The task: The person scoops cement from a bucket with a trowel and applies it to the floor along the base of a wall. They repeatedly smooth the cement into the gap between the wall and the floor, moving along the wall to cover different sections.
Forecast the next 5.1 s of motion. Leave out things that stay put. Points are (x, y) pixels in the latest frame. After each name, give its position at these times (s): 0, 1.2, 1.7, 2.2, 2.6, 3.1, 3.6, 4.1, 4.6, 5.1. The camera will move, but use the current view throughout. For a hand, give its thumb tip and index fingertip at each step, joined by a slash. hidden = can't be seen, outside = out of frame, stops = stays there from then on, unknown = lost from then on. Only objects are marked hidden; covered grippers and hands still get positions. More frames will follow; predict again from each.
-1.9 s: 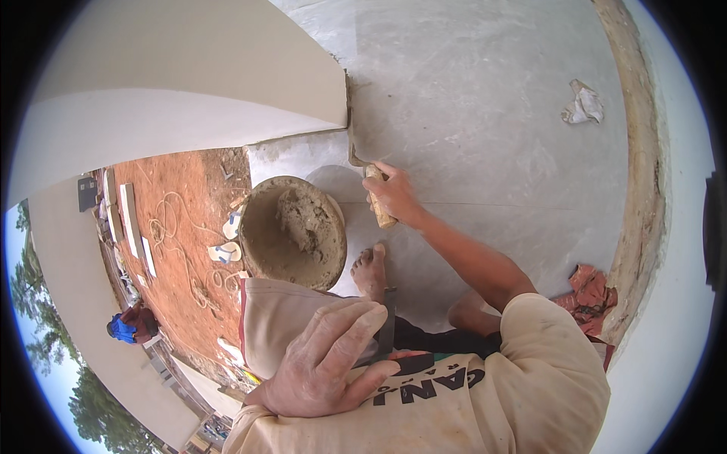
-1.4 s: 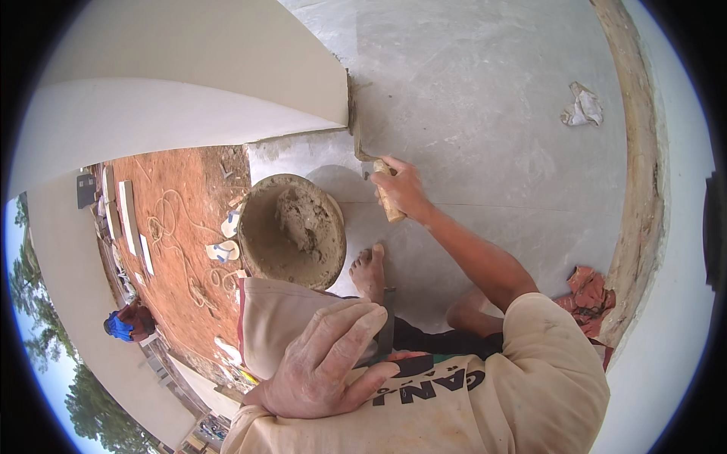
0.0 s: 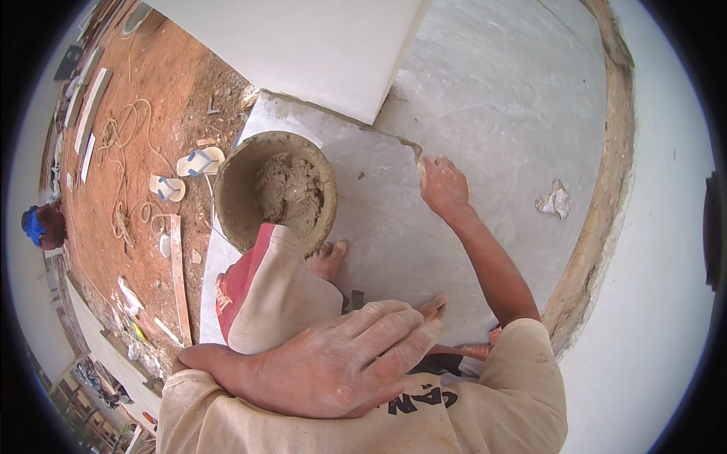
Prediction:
wooden-handled trowel: (411, 145) (396, 147) (393, 147) (420, 164) (417, 146) (385, 144) (401, 128) (416, 114) (420, 124) (380, 141)
left hand: (411, 383)/(437, 324) (410, 386)/(436, 326) (409, 384)/(438, 324) (401, 382)/(419, 319) (396, 381)/(409, 314) (396, 378)/(408, 311) (392, 377)/(409, 308) (393, 365)/(408, 299) stops
right hand: (426, 176)/(427, 164) (405, 182)/(410, 164) (398, 183)/(404, 166) (437, 198)/(441, 184) (431, 161)/(421, 161) (397, 153)/(380, 156) (413, 137)/(400, 141) (429, 117)/(420, 127) (434, 127)/(427, 137) (391, 150)/(377, 156)

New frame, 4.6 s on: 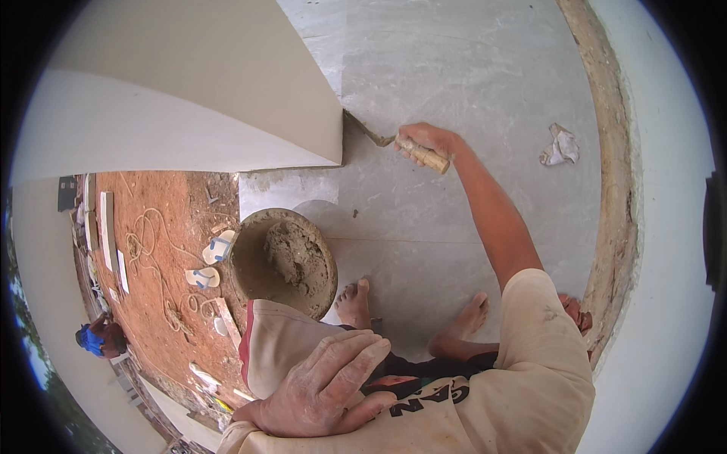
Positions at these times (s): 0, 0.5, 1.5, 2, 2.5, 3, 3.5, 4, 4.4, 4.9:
wooden-handled trowel: (386, 141) (358, 174) (393, 119) (379, 119) (384, 122) (362, 161) (352, 171) (360, 161) (367, 159) (368, 166)
left hand: (392, 399)/(383, 341) (393, 400)/(386, 343) (397, 387)/(386, 327) (399, 374)/(386, 312) (396, 377)/(389, 319) (395, 390)/(394, 335) (402, 403)/(392, 345) (402, 405)/(394, 344) (407, 403)/(398, 344) (400, 399)/(399, 343)
right hand: (401, 138)/(400, 149) (370, 178)/(362, 188) (406, 126)/(410, 129) (397, 116)/(399, 119) (401, 124)/(405, 130) (367, 171)/(371, 177) (354, 184)/(360, 189) (366, 171)/(369, 179) (373, 167)/(375, 175) (373, 174)/(374, 183)

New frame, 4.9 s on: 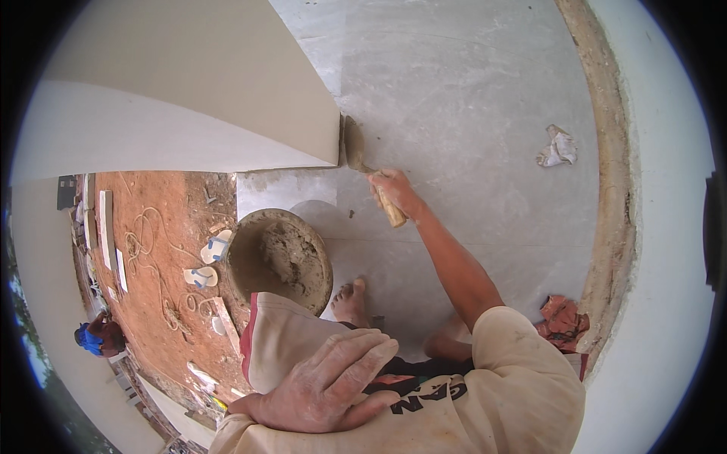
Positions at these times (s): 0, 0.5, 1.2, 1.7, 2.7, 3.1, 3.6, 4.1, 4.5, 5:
wooden-handled trowel: (363, 167) (366, 164) (364, 166) (367, 156) (356, 161) (356, 170) (377, 169) (387, 244) (358, 255) (593, 274)
left hand: (391, 399)/(389, 343) (397, 404)/(388, 346) (396, 402)/(388, 342) (396, 403)/(388, 343) (390, 403)/(380, 346) (395, 403)/(385, 342) (337, 390)/(305, 324) (233, 251)/(222, 250) (240, 281)/(232, 286) (254, 272)/(257, 283)
right hand: (368, 175)/(369, 184) (372, 174)/(372, 182) (370, 175)/(368, 181) (371, 166)/(373, 173) (357, 170)/(362, 176) (359, 181)/(362, 188) (382, 188)/(382, 189) (427, 256)/(417, 236) (398, 263)/(384, 248) (617, 319)/(621, 290)

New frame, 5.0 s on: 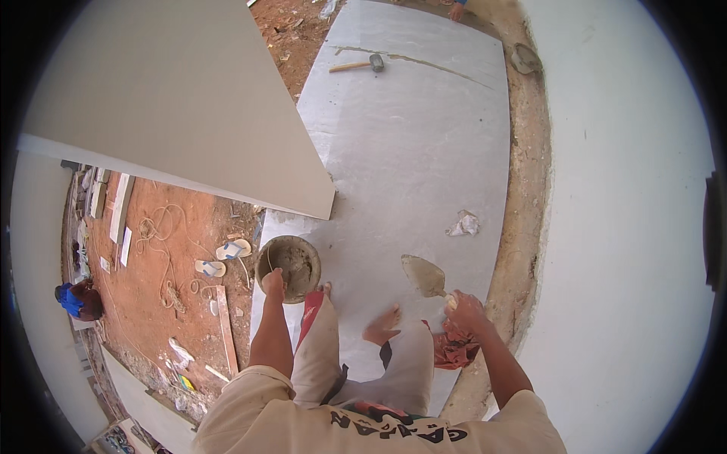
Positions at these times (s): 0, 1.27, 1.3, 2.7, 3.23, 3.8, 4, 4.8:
wooden-handled trowel: (434, 286) (365, 268) (362, 271) (195, 344) (188, 313) (169, 264) (192, 261) (199, 311)
bucket of cement: (289, 268) (340, 442) (344, 446) (331, 443) (259, 446) (202, 397) (182, 370) (116, 282)
left hand: (279, 266)/(279, 272) outside outside outside outside (191, 419)/(193, 416) (168, 386)/(170, 383) (102, 280)/(105, 286)
right hand: (448, 308)/(455, 298) (400, 268)/(400, 252) (395, 270)/(395, 254) (205, 351)/(206, 344) (199, 321)/(202, 316) (172, 275)/(181, 266) (195, 274)/(203, 275) (192, 320)/(206, 326)

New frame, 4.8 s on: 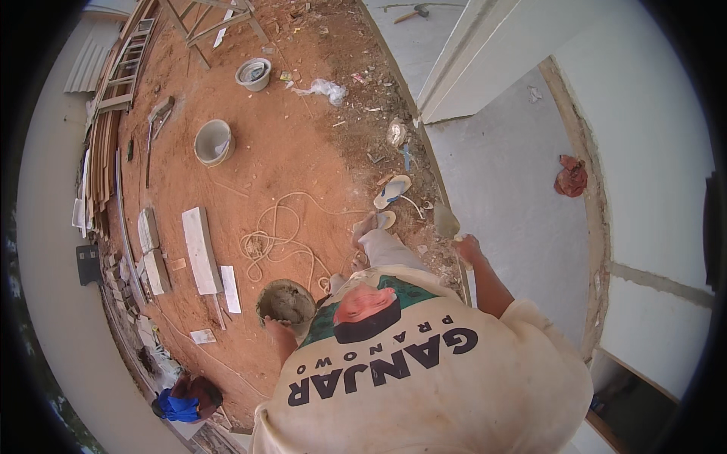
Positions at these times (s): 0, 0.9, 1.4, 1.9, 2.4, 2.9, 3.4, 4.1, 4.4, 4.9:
wooden-handled trowel: (451, 229) (450, 290) (414, 288) (385, 318) (399, 334) (358, 316) (373, 339) (363, 403) (381, 412) (381, 425)
bucket of cement: (285, 306) (327, 147) (373, 124) (387, 141) (394, 142) (416, 153) (434, 164) (431, 277) (438, 322) (463, 374)
left hand: (265, 317)/(274, 321) (311, 133)/(308, 143) (366, 98)/(356, 106) (385, 107)/(376, 115) (390, 108)/(382, 116) (417, 124)/(407, 127) (440, 140)/(430, 142) (450, 251)/(439, 251) (459, 301)/(450, 303) (475, 365)/(469, 364)
right hand: (451, 242)/(461, 241) (441, 293)/(444, 303) (400, 286)/(398, 296) (378, 317)/(375, 326) (388, 330)/(382, 335) (350, 309)/(340, 311) (366, 332)/(357, 333) (354, 398)/(349, 400) (372, 411)/(369, 412) (374, 425)/(368, 425)

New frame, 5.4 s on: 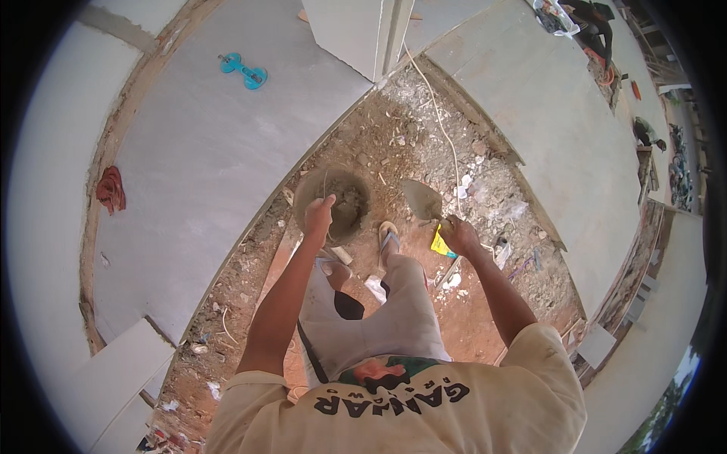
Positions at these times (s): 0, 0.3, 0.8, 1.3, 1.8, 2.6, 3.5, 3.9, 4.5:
wooden-handled trowel: (432, 211) (411, 179) (407, 173) (395, 186) (385, 165) (374, 95) (352, 95) (364, 81) (366, 83)
bucket of cement: (332, 204) (363, 175) (373, 181) stops
left hand: (331, 197)/(328, 213) (370, 169)/(364, 178) (354, 162)/(348, 166) (338, 142)/(335, 144) (286, 130)/(277, 127) (287, 129)/(276, 126) (285, 125)/(274, 123) stops
right hand: (442, 229)/(449, 221) (426, 189)/(427, 181) (419, 180)/(420, 178) (403, 190)/(408, 186) (400, 174)/(404, 165) (388, 99)/(396, 100) (362, 100)/(371, 94) (372, 81)/(379, 84) (374, 89)/(385, 90)

